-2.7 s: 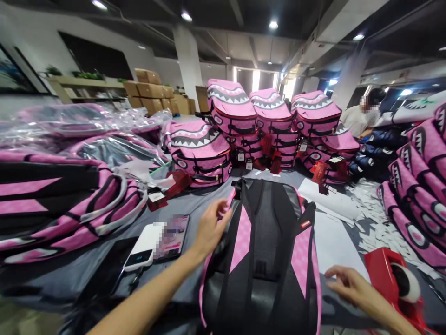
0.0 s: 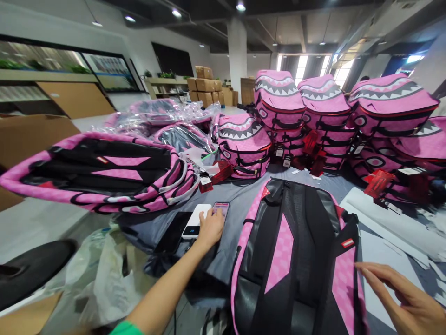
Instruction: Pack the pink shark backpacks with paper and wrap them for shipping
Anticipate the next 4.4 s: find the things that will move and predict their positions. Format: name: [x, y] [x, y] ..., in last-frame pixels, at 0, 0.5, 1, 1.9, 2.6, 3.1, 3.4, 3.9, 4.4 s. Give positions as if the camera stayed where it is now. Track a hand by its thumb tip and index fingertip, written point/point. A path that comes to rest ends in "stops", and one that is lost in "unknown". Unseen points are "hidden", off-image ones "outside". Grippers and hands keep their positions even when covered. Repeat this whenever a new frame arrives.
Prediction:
pink shark backpack: [298, 261] [294, 255] [291, 254] [293, 248] [287, 242] [287, 248] [288, 277] [290, 260] [291, 255]
left hand: [223, 217]/[227, 213] [335, 204]/[339, 203] [340, 221]/[344, 224] [335, 250]/[341, 261] [280, 173]/[276, 179] [287, 200]/[289, 192] [283, 212]/[284, 207] [308, 220]/[299, 204] [306, 223]/[303, 208]

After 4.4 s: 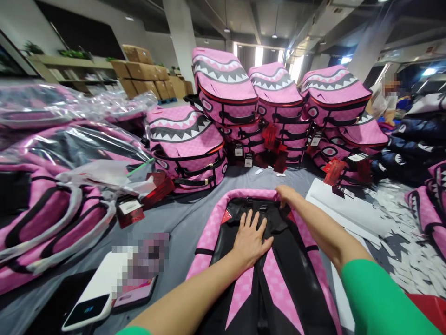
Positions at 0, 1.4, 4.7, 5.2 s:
pink shark backpack: [261, 270] [260, 261] outside outside
left hand: [272, 235]/[267, 216] [274, 307]/[271, 303] [165, 179]/[168, 168] [192, 119]/[192, 128]
right hand: [278, 205]/[276, 196] outside/[241, 304] unknown

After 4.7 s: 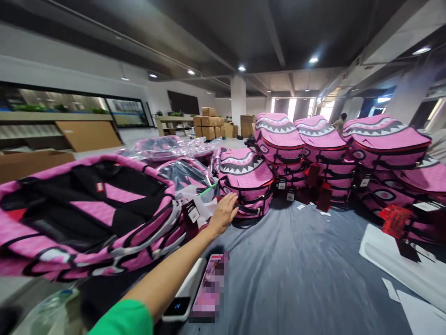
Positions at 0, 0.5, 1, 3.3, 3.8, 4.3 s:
pink shark backpack: [243, 175] [248, 169] [334, 266] hidden outside outside
left hand: [237, 206]/[238, 196] [262, 163]/[261, 169] [334, 312]/outside unknown

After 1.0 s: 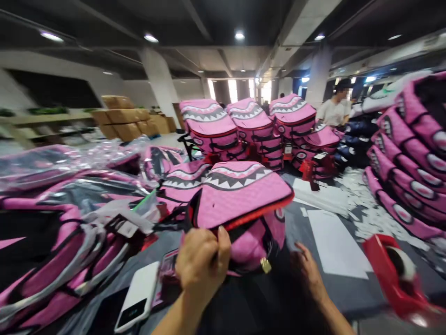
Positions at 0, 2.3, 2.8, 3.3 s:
pink shark backpack: [238, 209] hidden [270, 265] [266, 266]
right hand: [300, 256]/[291, 245] [360, 227]/[361, 223] [353, 221]/[360, 223] [358, 211]/[359, 213]

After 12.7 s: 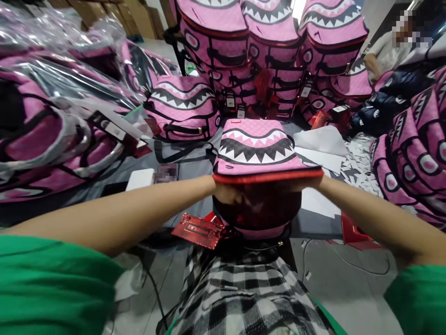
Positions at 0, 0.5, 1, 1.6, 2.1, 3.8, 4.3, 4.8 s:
pink shark backpack: [259, 175] [260, 172] [265, 181] [263, 176] [256, 176] hidden [259, 176] [254, 165]
left hand: [250, 178]/[246, 181] [238, 211]/[239, 205] [208, 175]/[213, 172] [224, 169]/[227, 166] [219, 212]/[217, 220] [172, 185]/[176, 180] [220, 175]/[223, 168] [222, 207]/[224, 207]

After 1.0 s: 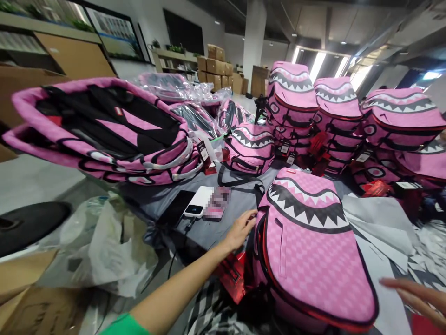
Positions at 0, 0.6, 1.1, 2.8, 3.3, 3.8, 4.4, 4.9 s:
pink shark backpack: [310, 247] [306, 236] [301, 236] hidden [308, 241] [308, 229] [301, 235] [311, 232]
left hand: [256, 217]/[259, 213] [268, 214]/[271, 211] [257, 263]/[252, 271] [226, 215]/[228, 210] [267, 222]/[271, 215] [268, 263]/[269, 264] outside/[327, 332] outside/[348, 321]
right hand: [385, 283]/[373, 267] [338, 255]/[338, 240] [262, 203]/[259, 207] unknown

